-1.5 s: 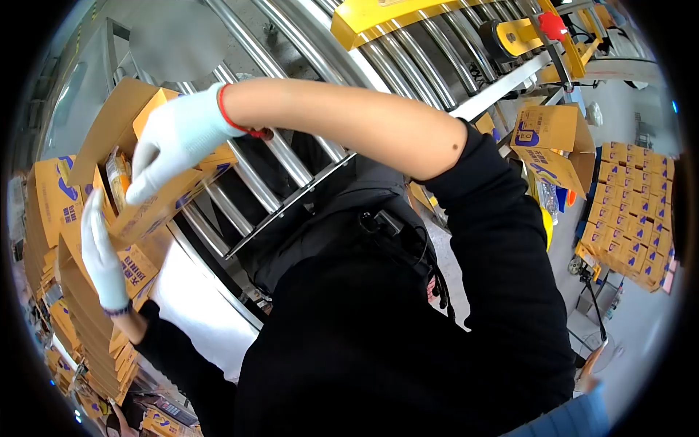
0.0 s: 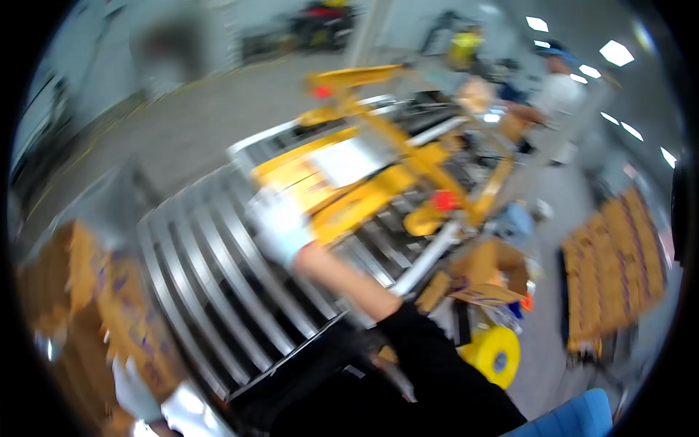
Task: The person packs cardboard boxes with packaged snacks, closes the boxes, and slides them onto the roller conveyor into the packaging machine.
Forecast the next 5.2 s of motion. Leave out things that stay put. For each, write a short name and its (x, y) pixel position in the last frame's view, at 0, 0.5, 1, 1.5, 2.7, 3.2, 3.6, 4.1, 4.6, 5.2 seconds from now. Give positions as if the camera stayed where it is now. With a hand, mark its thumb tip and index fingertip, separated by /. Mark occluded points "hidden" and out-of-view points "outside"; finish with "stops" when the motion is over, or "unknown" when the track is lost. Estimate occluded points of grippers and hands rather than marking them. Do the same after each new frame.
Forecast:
yellow cardboard snack box: (300, 180) (317, 176) hidden hidden hidden hidden hidden hidden hidden hidden
yellow cardboard snack box: (126, 350) (190, 313) (234, 287) (295, 202) hidden hidden hidden hidden hidden hidden
yellow cardboard snack box: (107, 375) (107, 375) (107, 375) hidden (178, 293) (174, 305) (182, 308) (189, 285) (271, 203) (330, 176)
yellow cardboard snack box: hidden hidden (111, 383) (111, 383) (111, 383) (111, 383) (111, 383) (111, 383) (111, 383) (162, 327)
left hand: (130, 363)/(120, 353) (162, 347)/(160, 327) (162, 293)/(157, 283) (109, 264)/(86, 248) (165, 346)/(157, 336) (160, 334)/(158, 313) (150, 313)/(123, 301) (137, 298)/(144, 285) (237, 261)/(240, 253) (162, 364)/(156, 363)
right hand: (264, 224)/(259, 208) (222, 354)/(200, 328) (250, 321)/(214, 279) (258, 228)/(247, 199) (343, 328)/(332, 290) (231, 324)/(212, 306) (206, 303)/(171, 250) (212, 324)/(190, 279) (249, 237)/(241, 192) (215, 343)/(175, 292)

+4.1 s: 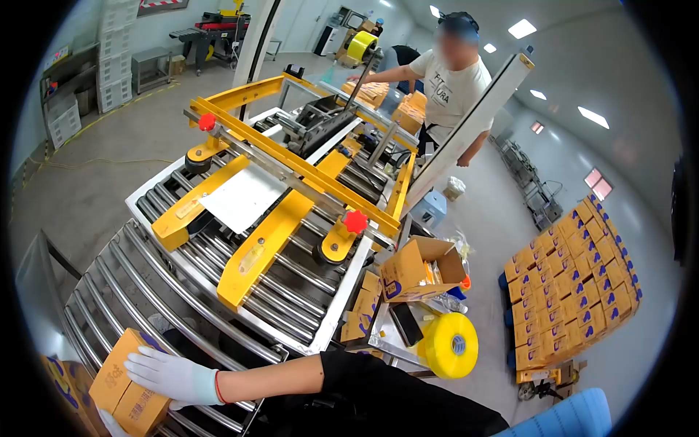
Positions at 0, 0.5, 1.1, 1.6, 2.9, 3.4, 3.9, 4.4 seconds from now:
yellow cardboard snack box: (133, 385) (174, 268) (228, 225) hidden hidden hidden hidden hidden
yellow cardboard snack box: hidden hidden (132, 425) (140, 411) (245, 213) hidden hidden hidden
yellow cardboard snack box: hidden hidden hidden hidden (82, 358) (98, 338) (103, 331) (138, 318)
left hand: (99, 406)/(96, 387) (163, 347)/(163, 333) outside (104, 407)/(90, 402) unknown
right hand: (171, 407)/(131, 371) (166, 312)/(141, 268) (184, 428)/(125, 393) (148, 413)/(105, 370) (161, 393)/(132, 349) (112, 341)/(124, 342) (137, 350)/(113, 313) (160, 331)/(130, 285)

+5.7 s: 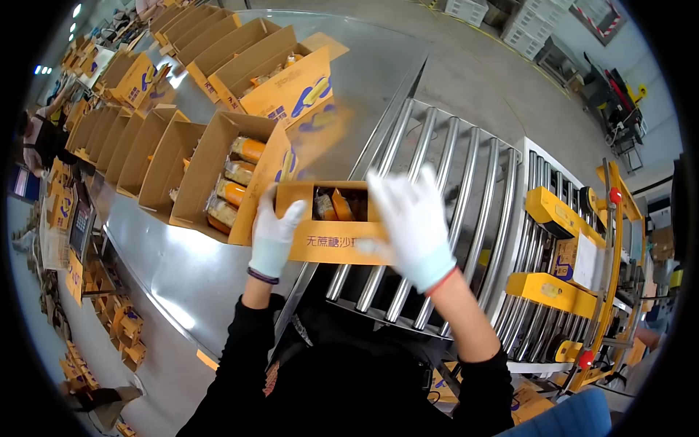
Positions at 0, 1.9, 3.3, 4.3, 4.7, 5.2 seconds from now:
yellow cardboard snack box: (235, 180) (472, 244) (567, 267) hidden hidden hidden
yellow cardboard snack box: (173, 169) (173, 169) (339, 222) (577, 244) (593, 268) (591, 262)
yellow cardboard snack box: (142, 156) (142, 156) (142, 156) (142, 156) (142, 156) (424, 185)
left hand: (306, 200)/(288, 179) (392, 237)/(397, 225) (331, 213)/(323, 172) (452, 221)/(460, 198) (278, 104)/(268, 97) (365, 129)/(374, 128)
right hand: (367, 251)/(375, 181) (419, 275)/(419, 255) (396, 309)/(408, 263) (499, 228)/(525, 200) (522, 241)/(523, 228) (437, 252)/(441, 237)

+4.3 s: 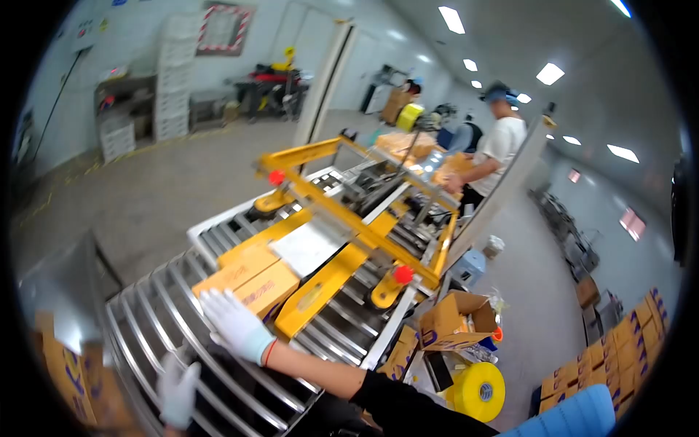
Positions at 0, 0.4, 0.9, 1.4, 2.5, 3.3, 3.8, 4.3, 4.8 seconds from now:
yellow cardboard snack box: (249, 282) (281, 272) (274, 273) hidden hidden hidden hidden hidden hidden
yellow cardboard snack box: (68, 377) (68, 377) (153, 372) (158, 378) (302, 261) hidden hidden hidden hidden
yellow cardboard snack box: hidden hidden hidden hidden (174, 409) (182, 354) (264, 274) (302, 263) hidden
yellow cardboard snack box: hidden hidden hidden hidden hidden hidden (82, 378) (145, 387) (147, 397)
right hand: (214, 335)/(202, 300) (232, 323)/(223, 316) (195, 407)/(185, 398) (212, 400)/(169, 366) (227, 435)/(193, 419) (222, 375)/(197, 334) (259, 325)/(253, 279) (200, 420)/(161, 386) (167, 404)/(134, 354)

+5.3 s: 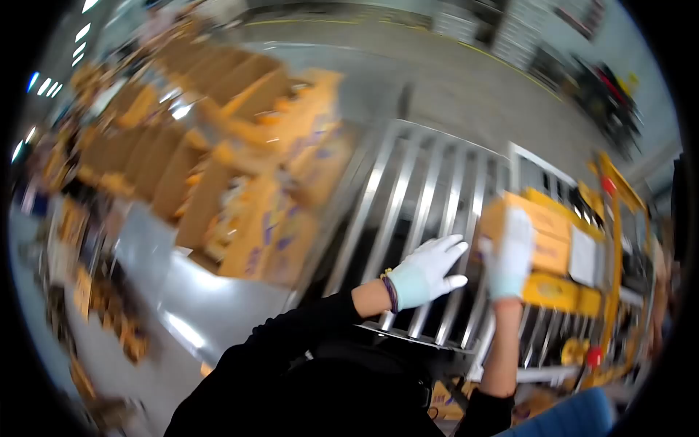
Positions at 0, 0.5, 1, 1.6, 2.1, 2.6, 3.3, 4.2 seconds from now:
yellow cardboard snack box: (530, 235) (551, 268) hidden hidden hidden hidden hidden hidden
yellow cardboard snack box: (233, 219) (258, 270) (431, 255) (525, 263) (596, 273) hidden hidden hidden
yellow cardboard snack box: (180, 184) (180, 184) (180, 184) (180, 184) (336, 133) (463, 240) (511, 228) (593, 275)
left hand: (454, 271)/(458, 239) (264, 214)/(262, 192) (348, 199)/(348, 180) (477, 268)/(476, 244) (304, 146)/(292, 146) (357, 185)/(363, 167) (437, 193)/(438, 181) (305, 207)/(304, 174)
right hand: (489, 243)/(508, 209) (369, 321)/(374, 274) (407, 262)/(413, 220) (475, 254)/(512, 216) (496, 394)/(467, 354) (391, 279)/(397, 245) (455, 246)/(487, 204) (378, 321)/(395, 271)

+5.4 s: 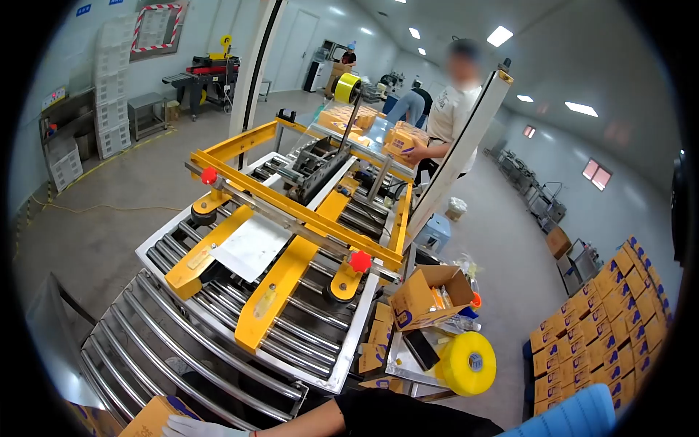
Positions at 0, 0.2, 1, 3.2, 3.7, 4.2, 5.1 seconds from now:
yellow cardboard snack box: (151, 424) (151, 417) (234, 262) hidden hidden hidden hidden
yellow cardboard snack box: hidden hidden hidden hidden outside (166, 386) (200, 300)

